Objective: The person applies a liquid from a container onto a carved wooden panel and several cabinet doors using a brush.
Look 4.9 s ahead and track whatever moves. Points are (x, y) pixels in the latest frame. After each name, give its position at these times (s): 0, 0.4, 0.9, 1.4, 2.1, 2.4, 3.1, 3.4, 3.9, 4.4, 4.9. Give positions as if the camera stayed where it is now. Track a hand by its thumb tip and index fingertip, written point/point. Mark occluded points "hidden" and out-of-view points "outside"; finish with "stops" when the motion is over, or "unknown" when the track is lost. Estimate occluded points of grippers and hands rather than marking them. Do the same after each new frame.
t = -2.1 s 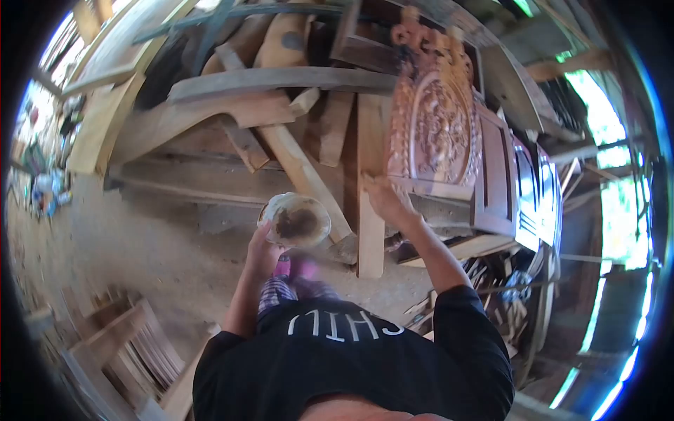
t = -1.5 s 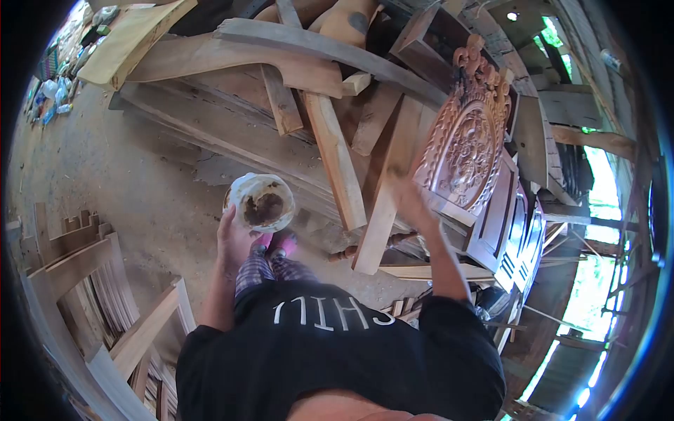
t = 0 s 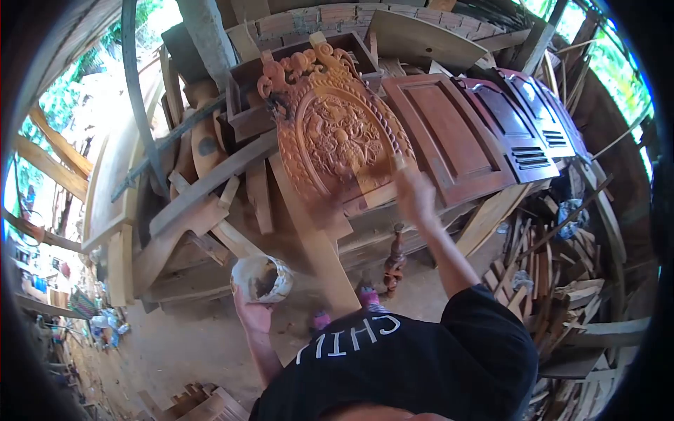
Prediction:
stained white plastic container: (261, 280) (263, 279) (264, 279) (260, 281) (261, 280) (258, 282) (261, 280) (261, 279) (261, 276) (288, 321) (367, 321)
wooden-handled paintbrush: (399, 165) (397, 140) (341, 191) (311, 203) (280, 105) (345, 125) (362, 108) (328, 45) (417, 171) (345, 233) (426, 283)
left hand: (236, 288)/(249, 273) (237, 289)/(251, 274) (237, 286)/(252, 267) (234, 290)/(247, 275) (232, 291)/(246, 276) (229, 291)/(239, 275) (233, 289)/(243, 275) (233, 286)/(243, 273) (234, 283)/(244, 270) (262, 336)/(271, 315) (346, 327)/(340, 314)
right hand: (401, 184)/(401, 183) (403, 154)/(406, 158) (346, 196)/(337, 190) (315, 210)/(312, 200) (291, 109)/(290, 104) (339, 116)/(338, 118) (353, 98)/(357, 101) (333, 46)/(328, 43) (427, 180)/(419, 176) (363, 233)/(358, 227) (453, 273)/(447, 271)

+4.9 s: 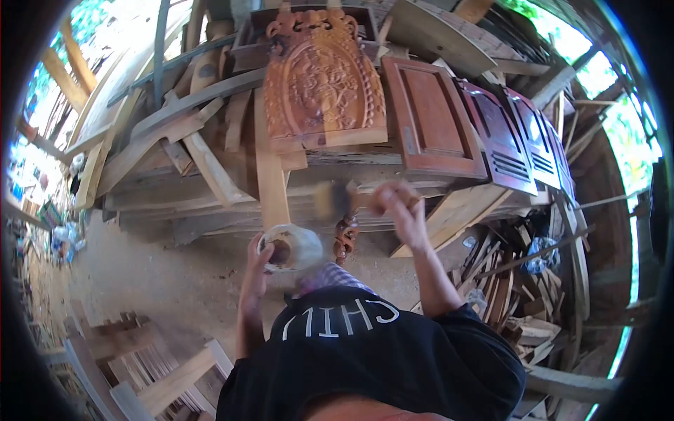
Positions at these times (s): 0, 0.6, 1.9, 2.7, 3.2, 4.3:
stained white plastic container: (291, 248) (363, 207) (413, 138) (379, 185) (358, 202) (386, 184)
wooden-handled paintbrush: (352, 199) (478, 165) (450, 128) (440, 161) (427, 143) (401, 57)
left hand: (266, 245)/(267, 235) (345, 200)/(354, 197) (403, 137)/(387, 133) (375, 182)/(371, 179) (354, 203)/(344, 198) (385, 181)/(372, 184)
right hand: (383, 195)/(377, 194) (487, 170)/(486, 168) (454, 135)/(453, 129) (458, 174)/(456, 167) (437, 148)/(435, 146) (406, 53)/(404, 54)

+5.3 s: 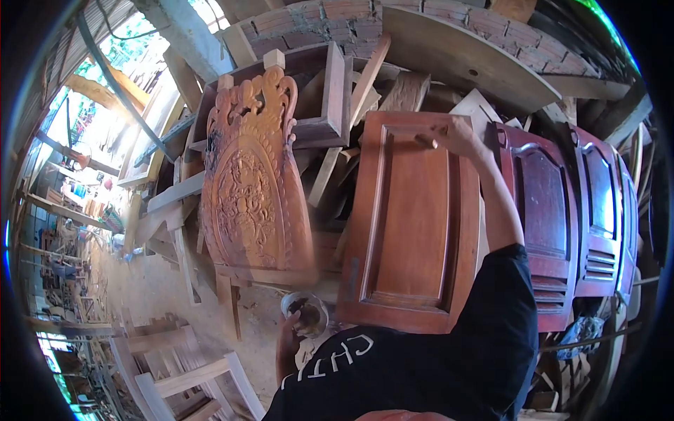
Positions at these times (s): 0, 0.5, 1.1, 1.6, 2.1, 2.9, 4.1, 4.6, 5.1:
stained white plastic container: (304, 314) (299, 313) (299, 321) (298, 320) (296, 329) (281, 342) (298, 334) (300, 333) (304, 325)
wooden-handled paintbrush: (430, 140) (449, 203) (466, 106) (479, 245) (465, 336) (406, 306) (376, 125) (425, 103) (371, 124)
left hand: (297, 317)/(296, 307) (295, 317)/(290, 304) (291, 322)/(291, 312) (291, 319)/(295, 309) (287, 329)/(289, 315) (272, 343)/(272, 330) (288, 335)/(283, 326) (291, 335)/(284, 326) (295, 326)/(290, 316)
right hand: (435, 130)/(432, 129) (453, 216)/(453, 207) (471, 115)/(467, 111) (485, 260)/(486, 253) (456, 345)/(460, 339) (416, 300)/(417, 299) (378, 114)/(382, 118) (423, 104)/(429, 103) (375, 135)/(370, 131)

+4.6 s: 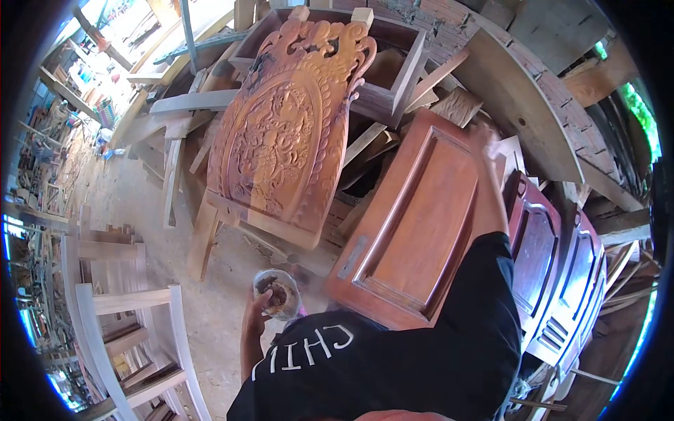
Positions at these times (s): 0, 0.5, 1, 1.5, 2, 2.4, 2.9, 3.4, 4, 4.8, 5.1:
stained white plastic container: (276, 295) (285, 288) (277, 285) (274, 294) (270, 293) (265, 300) (252, 297) (273, 284) (289, 285) (298, 281) (302, 278)
wooden-handled paintbrush: (477, 126) (429, 121) (346, 288) (429, 139) (353, 292) (458, 317) (418, 337) (477, 230) (373, 282) (513, 166) (429, 131)
left hand: (268, 294)/(259, 282) (277, 287)/(271, 273) (268, 282)/(262, 269) (265, 293)/(261, 280) (262, 292)/(260, 274) (256, 298)/(261, 280) (245, 294)/(250, 277) (265, 281)/(266, 261) (283, 282)/(280, 262) (291, 276)/(286, 259) (295, 276)/(287, 256)
right hand: (476, 127)/(480, 128) (428, 132)/(425, 127) (344, 294)/(339, 289) (428, 147)/(427, 143) (358, 311)/(360, 309) (457, 316)/(459, 311) (437, 333)/(437, 333) (491, 215)/(490, 222) (383, 273)/(378, 267) (511, 166)/(514, 167) (439, 135)/(439, 133)

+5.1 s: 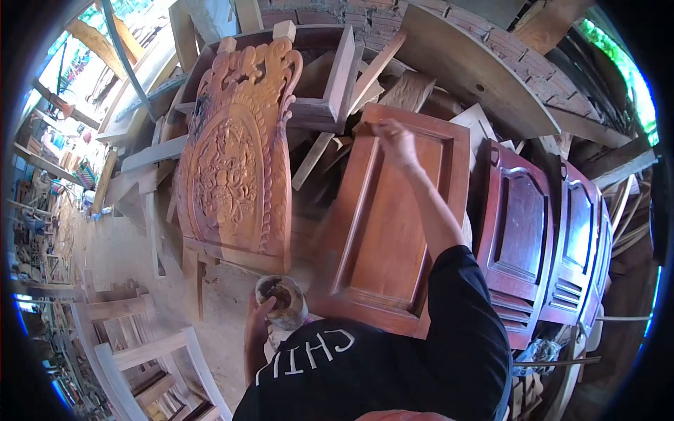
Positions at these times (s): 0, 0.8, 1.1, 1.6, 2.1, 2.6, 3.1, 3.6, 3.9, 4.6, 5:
stained white plastic container: (281, 301) (278, 306) (279, 307) (278, 305) (279, 303) (280, 299) (281, 308) (279, 337) (269, 353) (296, 360) (331, 370)
wooden-handled paintbrush: (372, 127) (397, 106) (368, 129) (366, 177) (439, 117) (463, 189) (421, 341) (326, 332) (406, 347) (419, 359) (531, 358)
left hand: (272, 301)/(265, 283) (270, 306)/(261, 290) (270, 307)/(263, 291) (271, 305)/(263, 289) (269, 302)/(265, 290) (272, 297)/(271, 282) (273, 309)/(271, 291) (270, 338)/(269, 318) (262, 353)/(261, 335) (288, 360)/(288, 340) (326, 371)/(323, 351)
right hand: (383, 128)/(383, 127) (404, 101)/(404, 100) (371, 145)/(365, 140) (370, 163)/(371, 166) (434, 111)/(435, 114) (463, 201)/(460, 195) (420, 357)/(421, 350) (324, 341)/(328, 333) (417, 346)/(418, 345) (427, 366)/(427, 365) (529, 357)/(530, 356)

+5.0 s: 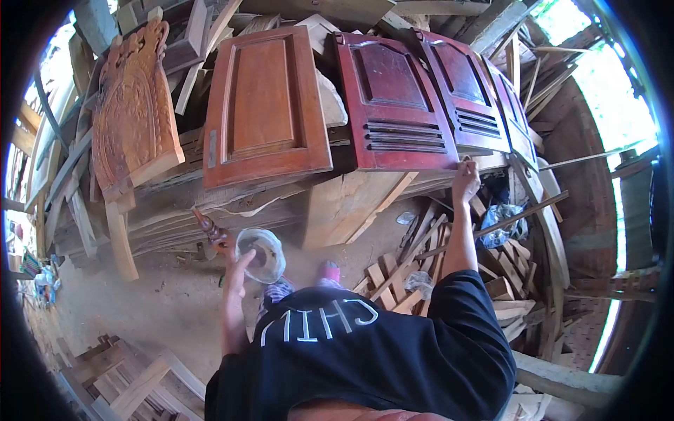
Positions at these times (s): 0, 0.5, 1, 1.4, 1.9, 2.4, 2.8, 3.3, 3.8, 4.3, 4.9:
stained white plastic container: (260, 256) (321, 257) (346, 254) (332, 249) (315, 178) (306, 155) (301, 149) stops
wooden-handled paintbrush: (468, 163) (420, 166) (410, 166) (470, 162) (374, 117) (383, 162) (432, 114) (466, 150) (464, 137) (439, 80) (437, 88)
left hand: (251, 254)/(243, 239) (318, 254)/(307, 238) (344, 251)/(326, 236) (326, 245)/(315, 235) (300, 172)/(297, 163) (287, 153)/(293, 147) (287, 147)/(284, 145) (290, 144)/(282, 148) (289, 144)/(284, 147) (289, 144)/(280, 147) (292, 136)/(286, 143)
right hand: (464, 163)/(465, 163) (439, 166)/(435, 168) (413, 187)/(415, 182) (471, 169)/(470, 169) (378, 117)/(380, 117) (389, 158)/(387, 156) (444, 107)/(442, 110) (473, 159)/(470, 155) (472, 130)/(470, 130) (440, 75)/(439, 75) (434, 84)/(433, 86)

